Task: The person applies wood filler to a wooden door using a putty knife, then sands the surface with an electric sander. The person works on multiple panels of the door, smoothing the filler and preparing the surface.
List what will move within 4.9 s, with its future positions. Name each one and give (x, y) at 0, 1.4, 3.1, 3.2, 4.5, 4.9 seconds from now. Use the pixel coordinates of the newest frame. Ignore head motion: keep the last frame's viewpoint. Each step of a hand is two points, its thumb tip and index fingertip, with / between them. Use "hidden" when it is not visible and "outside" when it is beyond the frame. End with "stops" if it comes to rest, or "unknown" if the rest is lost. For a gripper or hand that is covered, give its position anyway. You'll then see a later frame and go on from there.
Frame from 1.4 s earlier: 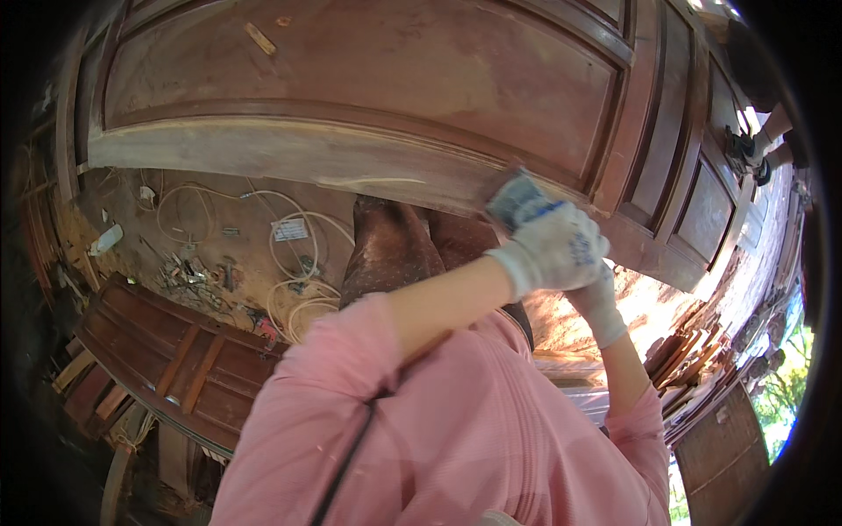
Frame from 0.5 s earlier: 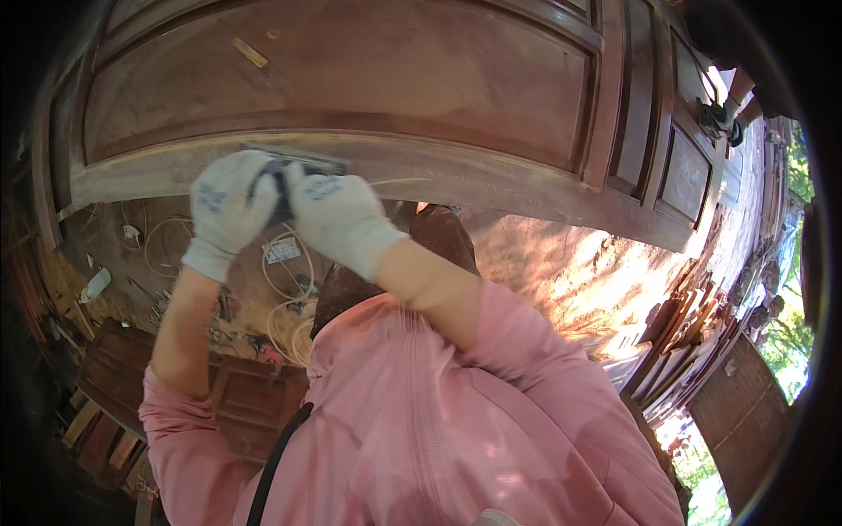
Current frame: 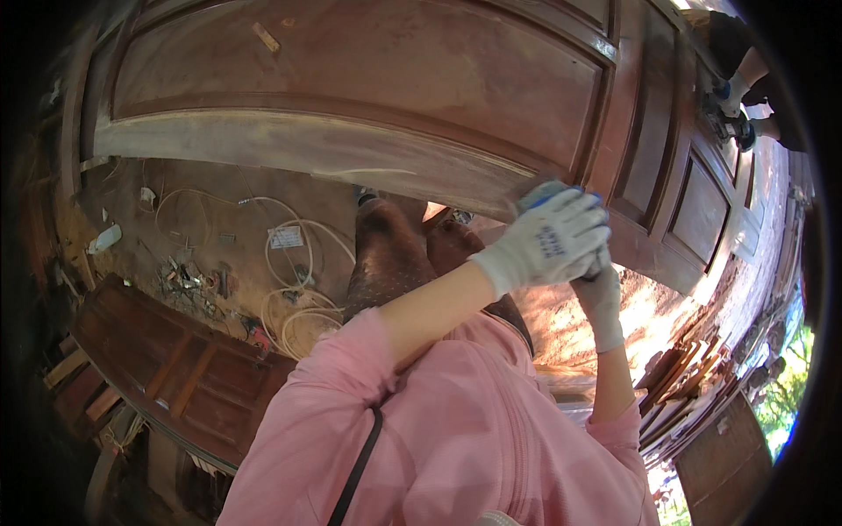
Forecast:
blue and black electric sander: (546, 210) (466, 182) (391, 189) (418, 193) (376, 146) (582, 228)
left hand: (586, 261)/(598, 231) (418, 196)/(401, 146) (381, 153)/(371, 150) (424, 161)/(411, 158) (368, 116)/(363, 112) (622, 233)/(611, 228)
right hand: (568, 268)/(583, 245) (493, 224)/(507, 180) (389, 201)/(394, 175) (418, 210)/(425, 185) (385, 172)/(391, 150) (574, 254)/(586, 233)

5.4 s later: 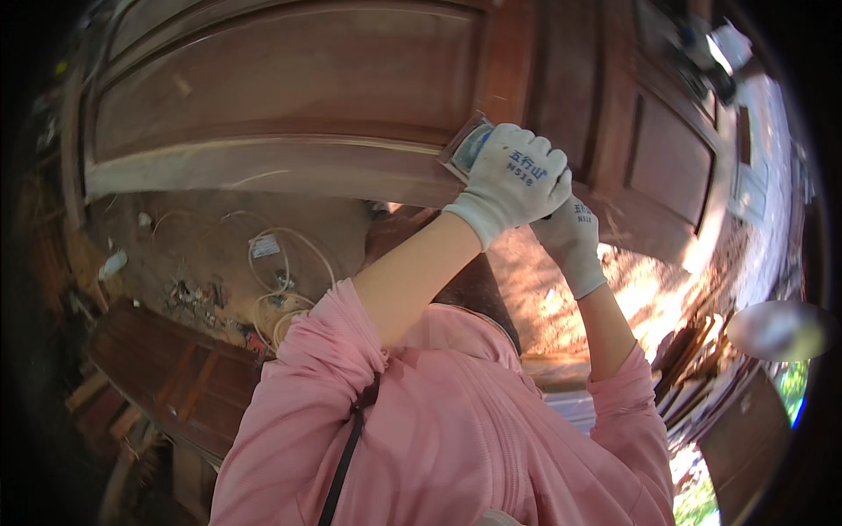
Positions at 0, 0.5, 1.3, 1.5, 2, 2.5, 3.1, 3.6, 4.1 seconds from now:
blue and black electric sander: (480, 158) (357, 184) (524, 163) (453, 157) (249, 172) (278, 163) (243, 171) (270, 160) (348, 155)
left hand: (564, 173)/(546, 173) (355, 155)/(344, 157) (271, 183)/(239, 166) (344, 204)/(318, 170) (227, 154)/(225, 149) (233, 128)/(238, 136) (198, 147)/(205, 151) (222, 129)/(227, 134) (351, 112)/(351, 125)
right hand: (523, 208)/(542, 185) (375, 198)/(384, 169) (537, 207)/(557, 178) (475, 195)/(497, 152) (258, 178)/(261, 146) (285, 163)/(286, 129) (252, 165)/(249, 139) (283, 155)/(278, 127) (406, 154)/(410, 129)

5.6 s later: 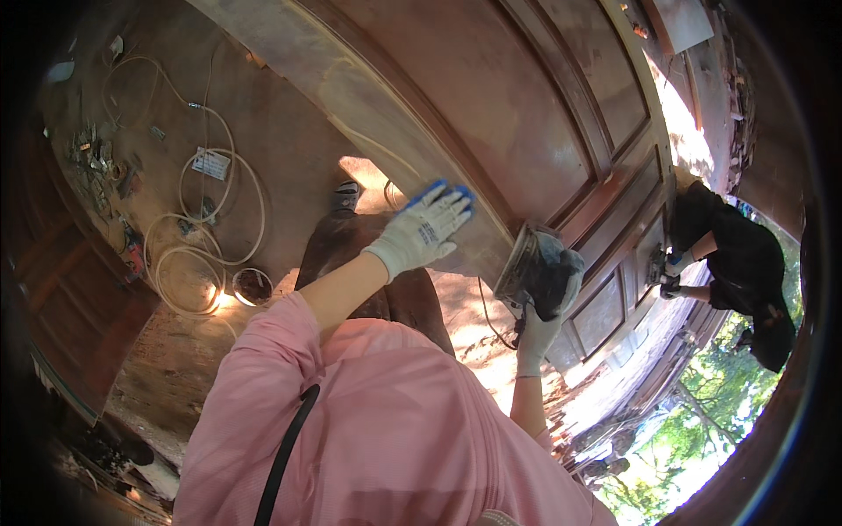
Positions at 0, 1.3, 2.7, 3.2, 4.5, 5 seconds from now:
blue and black electric sander: (539, 270) (534, 274) (532, 271) (532, 268) (500, 257) (536, 324)
left hand: (452, 244)/(466, 207) (359, 131)/(334, 89) (357, 136)/(345, 96) (445, 298)/(457, 258) (538, 259)/(528, 255) (556, 373)/(557, 360)
right hand: (531, 297)/(544, 293) (523, 302)/(534, 296) (521, 301)/(530, 295) (520, 299)/(529, 292) (480, 274)/(489, 259) (525, 357)/(533, 352)

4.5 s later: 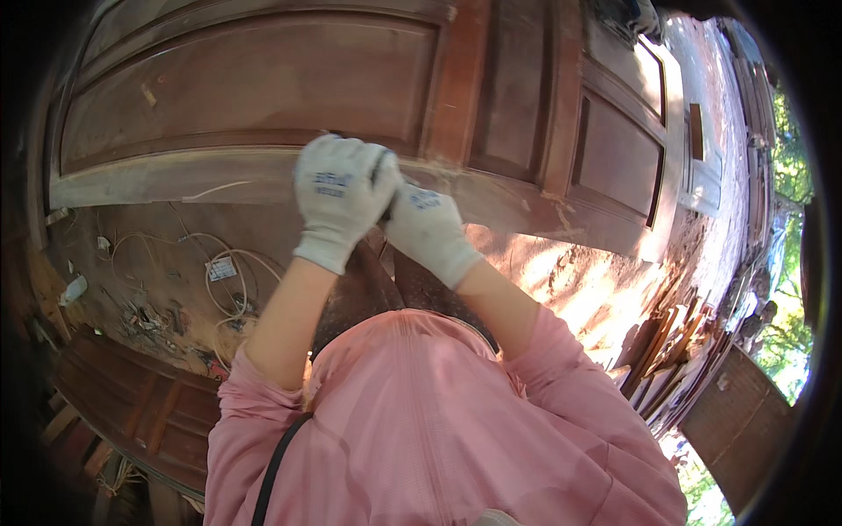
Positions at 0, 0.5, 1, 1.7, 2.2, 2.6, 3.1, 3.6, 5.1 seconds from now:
blue and black electric sander: (372, 184) (537, 220) (355, 190) (573, 229) (561, 214) (489, 189) (598, 222) (530, 216) (535, 213)
left hand: (391, 157)/(380, 161) (591, 263)/(582, 246) (353, 218)/(371, 161) (605, 267)/(613, 247) (576, 246)/(588, 215) (506, 218)/(511, 180) (640, 251)/(634, 239) (565, 212)/(555, 206) (540, 187)/(528, 187)
right hand: (385, 213)/(390, 191) (558, 264)/(566, 252) (372, 200)/(373, 186) (595, 261)/(599, 250) (565, 236)/(564, 227) (497, 204)/(493, 191) (617, 253)/(616, 240) (545, 228)/(540, 210) (531, 222)/(527, 196)

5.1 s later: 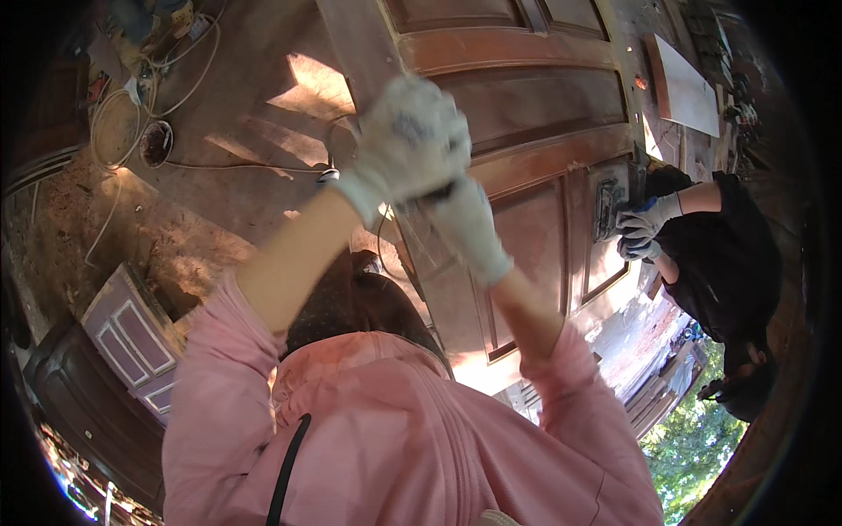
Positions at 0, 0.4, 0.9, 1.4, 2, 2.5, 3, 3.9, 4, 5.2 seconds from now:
blue and black electric sander: (424, 178) (415, 179) (448, 305) (415, 111) (445, 182) (403, 92) (395, 128) (434, 264) (427, 260) (454, 324)
left hand: (459, 142)/(449, 135) (454, 143)/(443, 134) (489, 356)/(484, 346) (471, 84)/(455, 77) (502, 182)/(488, 175) (456, 53)/(443, 51) (438, 74)/(421, 74) (481, 310)/(469, 296) (477, 291)/(464, 277) (496, 368)/(489, 360)
right hand: (409, 189)/(430, 173) (402, 189)/(417, 168) (444, 352)/(460, 332) (424, 130)/(435, 117) (447, 209)/(458, 189) (401, 105)/(411, 100) (381, 133)/(390, 114) (435, 301)/(447, 287) (429, 288)/(442, 273) (451, 358)/(459, 344)

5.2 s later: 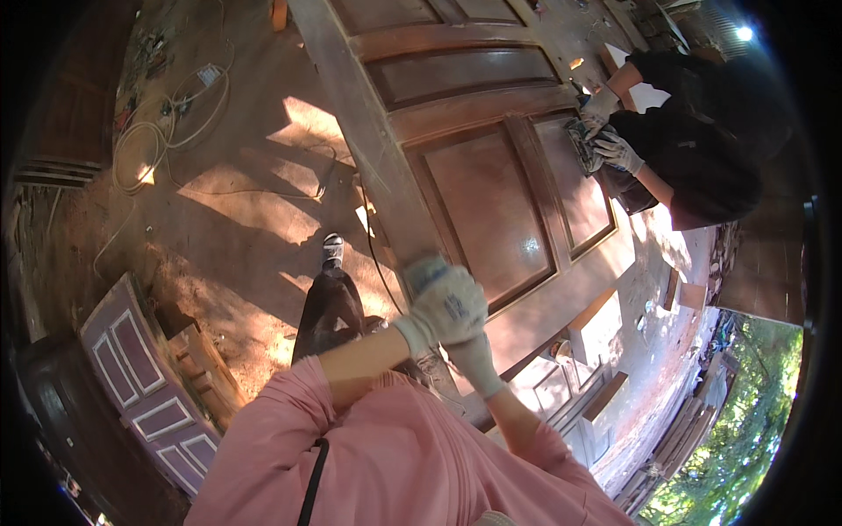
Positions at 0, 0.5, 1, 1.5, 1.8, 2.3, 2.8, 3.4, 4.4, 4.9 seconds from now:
blue and black electric sander: (432, 284) (362, 116) (438, 315) (424, 234) (394, 128) (386, 111) (399, 117) (408, 176) (419, 153) (413, 160)
left hand: (482, 319)/(472, 310) (386, 79)/(378, 77) (482, 354)/(472, 345) (475, 255)/(465, 249) (419, 92)/(410, 89) (413, 65)/(401, 67) (420, 70)/(413, 71) (466, 177)/(451, 181) (476, 148)/(462, 151) (474, 151)/(461, 155)
right hand: (438, 337)/(446, 322) (359, 128)/(372, 123) (443, 368)/(450, 353) (436, 284)/(449, 272) (399, 131)/(410, 126) (389, 114)/(403, 108) (399, 121)/(416, 111) (412, 220)/(420, 214) (419, 209)/(429, 211) (422, 207)/(431, 208)

